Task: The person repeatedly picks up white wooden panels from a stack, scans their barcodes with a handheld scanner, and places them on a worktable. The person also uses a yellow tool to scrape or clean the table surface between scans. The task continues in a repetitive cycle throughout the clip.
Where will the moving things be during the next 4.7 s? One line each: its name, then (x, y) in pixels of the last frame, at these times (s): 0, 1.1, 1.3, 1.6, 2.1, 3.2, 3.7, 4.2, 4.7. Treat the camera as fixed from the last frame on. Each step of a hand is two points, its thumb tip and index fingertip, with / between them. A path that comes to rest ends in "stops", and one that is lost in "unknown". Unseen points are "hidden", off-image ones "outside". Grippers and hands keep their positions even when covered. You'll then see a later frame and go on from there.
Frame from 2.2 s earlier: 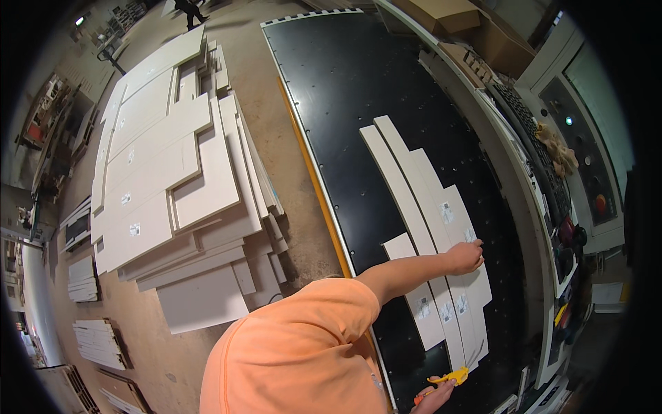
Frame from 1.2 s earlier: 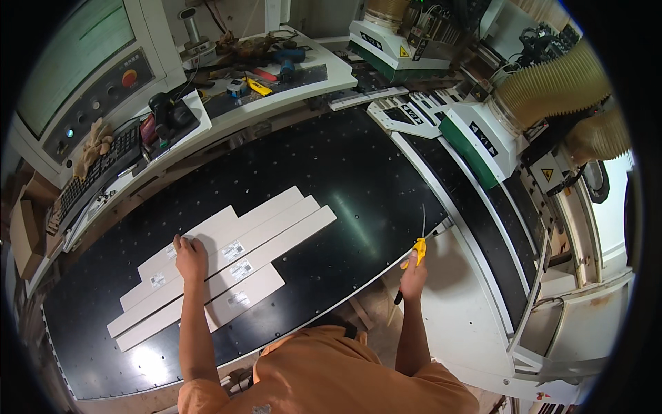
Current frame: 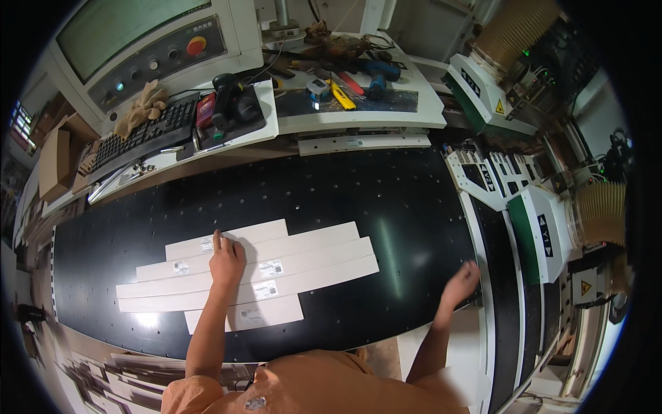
short white drilled strip: (364, 143) (282, 280) (266, 310) (265, 315) (273, 320) (262, 327) (232, 368) outside outside
short white labeled strip: (225, 240) (249, 245) (250, 243) (304, 204) (391, 157) (423, 142) (429, 145) hidden hidden
left hand: (236, 243)/(231, 243) (244, 261)/(258, 261) (221, 288)/(233, 288) (222, 290)/(235, 295) (211, 294)/(219, 293) (199, 297)/(204, 293) (185, 368)/(200, 367) outside outside
right hand: (468, 266)/(470, 264) (270, 275)/(251, 259) (272, 251)/(256, 224) (329, 206)/(318, 194) (365, 170)/(383, 157) (413, 155)/(416, 153) (422, 183)/(424, 177) outside outside

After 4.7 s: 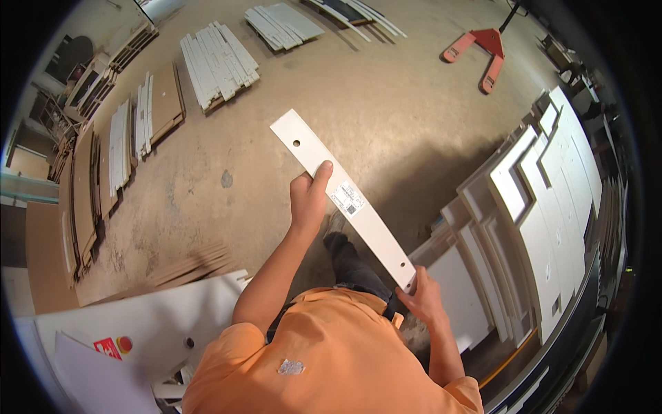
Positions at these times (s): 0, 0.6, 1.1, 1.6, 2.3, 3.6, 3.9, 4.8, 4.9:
short white drilled strip: (350, 199) (344, 136) (357, 96) (367, 67) (361, 27) (357, 10) (357, 10) hidden hidden
left hand: (327, 164)/(334, 177) outside outside (268, 53)/(260, 59) (283, 0)/(280, 4) (283, 24)/(279, 25) (313, 15)/(311, 16) (372, 106)/(376, 107) (376, 111)/(381, 112)
right hand: (400, 290)/(413, 273) (362, 162)/(370, 164) (360, 147)/(364, 152) (365, 78)/(370, 80) (359, 29)/(363, 32) (357, 37)/(361, 41) (343, 54)/(344, 61) (283, 104)/(279, 104) (284, 100)/(281, 99)

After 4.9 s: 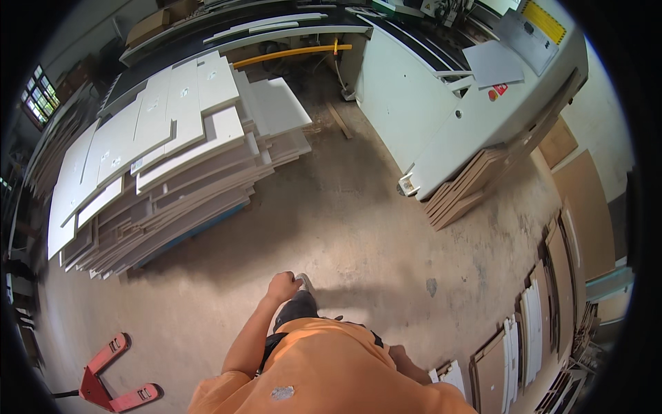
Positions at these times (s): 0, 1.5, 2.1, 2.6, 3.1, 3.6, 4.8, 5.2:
short white labeled strip: hidden (315, 5) (315, 5) (317, 13) (293, 12) (276, 28) (273, 25) (268, 22)
long white wooden strip: hidden (275, 19) (275, 19) (275, 19) (275, 19) (284, 23) (313, 17) (313, 17)
left hand: (302, 281)/(294, 284) (304, 52)/(300, 55) (275, 32)/(271, 31) (289, 32)/(284, 31) (291, 15)/(293, 21) (266, 29)/(270, 32) (261, 24)/(266, 27) (259, 21)/(264, 25)
right hand: (383, 344)/(385, 348) (354, 94)/(356, 97) (339, 22)/(339, 22) (320, 15)/(318, 13) (298, 17)/(293, 15) (294, 22)/(291, 19) (319, 18)/(320, 19) (320, 16)/(321, 17)

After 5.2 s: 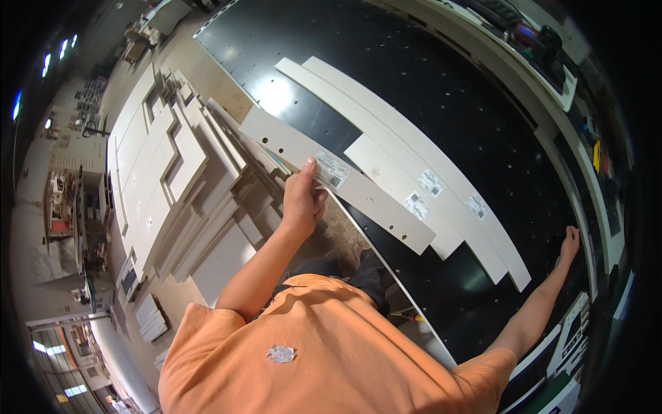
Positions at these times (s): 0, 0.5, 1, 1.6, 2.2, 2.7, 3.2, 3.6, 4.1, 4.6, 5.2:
short white labeled strip: (339, 178) (195, 283) (178, 370) (187, 410) (212, 413) (210, 383) (218, 411) (222, 413) (222, 413) (222, 413) hidden
left hand: (309, 160)/(325, 175) (192, 276)/(211, 279) (183, 369)/(185, 364) (187, 410)/(188, 408) outside outside outside outside outside (203, 408)/(204, 407) (202, 386)/(205, 388)
right hand: (570, 225)/(572, 223) (289, 292)/(283, 266) (196, 346)/(196, 339) (180, 384)/(180, 382) (202, 401)/(205, 399) (214, 377)/(216, 376) (219, 407)/(221, 406) (232, 410)/(233, 409) (215, 409)/(216, 407) (220, 393)/(222, 390) (252, 401)/(252, 401)

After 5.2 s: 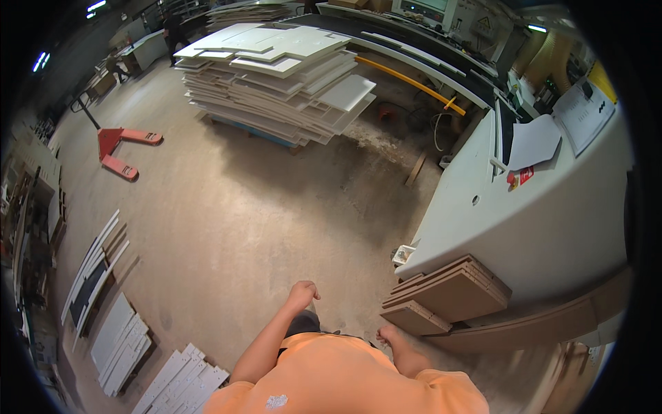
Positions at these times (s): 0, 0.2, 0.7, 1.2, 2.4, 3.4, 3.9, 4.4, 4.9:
black handheld barcode scanner: hidden hidden hidden hidden (437, 26) (382, 32) (338, 59) (343, 57) (381, 48)
wide white labeled panel: hidden hidden hidden (311, 50) (311, 50) (311, 50) (310, 54) (330, 56) (379, 49)
left hand: (314, 289)/(318, 296) (347, 248)/(346, 257) (372, 171)/(370, 178) (408, 119)/(402, 125) (402, 73)/(400, 77) (390, 48)/(389, 55) (341, 58)/(343, 63) (348, 59)/(338, 61) (388, 50)/(386, 50)
right hand: (376, 329)/(375, 331) (382, 313)/(380, 316) (394, 246)/(395, 251) (413, 178)/(411, 182) (434, 38)/(437, 38) (395, 41)/(393, 36) (338, 48)/(337, 56) (354, 55)/(351, 61) (402, 51)/(400, 52)

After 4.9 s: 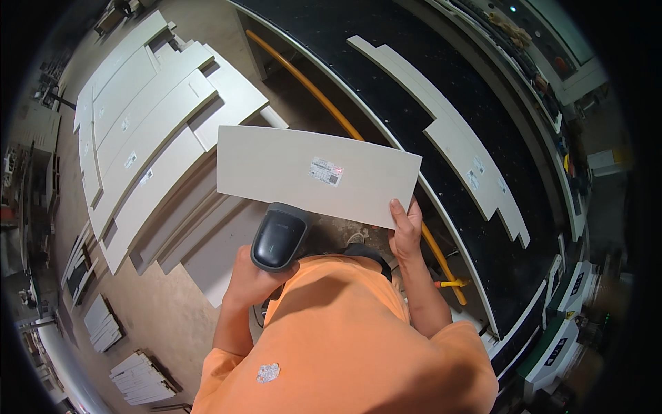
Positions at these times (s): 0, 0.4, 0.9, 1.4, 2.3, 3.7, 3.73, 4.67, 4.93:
yellow air blow gun: (450, 284) (450, 284) (450, 284) (450, 284) (450, 284) (450, 284) (450, 284) (450, 277) (420, 276)
black handheld barcode scanner: (278, 240) (372, 227) (396, 202) (419, 181) (430, 178) (479, 146) (482, 141) (480, 133) (481, 133)
wide white labeled panel: (321, 174) (388, 185) (408, 193) (432, 181) stops
left hand: (292, 263)/(283, 263) (376, 257)/(365, 252) (395, 222)/(395, 217) (425, 191)/(421, 197) (442, 183)/(435, 187) (483, 154)/(478, 159) (489, 147)/(481, 155) (486, 139)/(472, 141) (486, 139)/(475, 142)
right hand: (392, 198)/(390, 186) (451, 226)/(450, 213) (456, 240)/(450, 233) (438, 279)/(431, 277) (488, 159)/(495, 153) (438, 302)/(449, 307) (428, 294)/(442, 300) (475, 278)/(465, 270) (450, 277)/(438, 274)

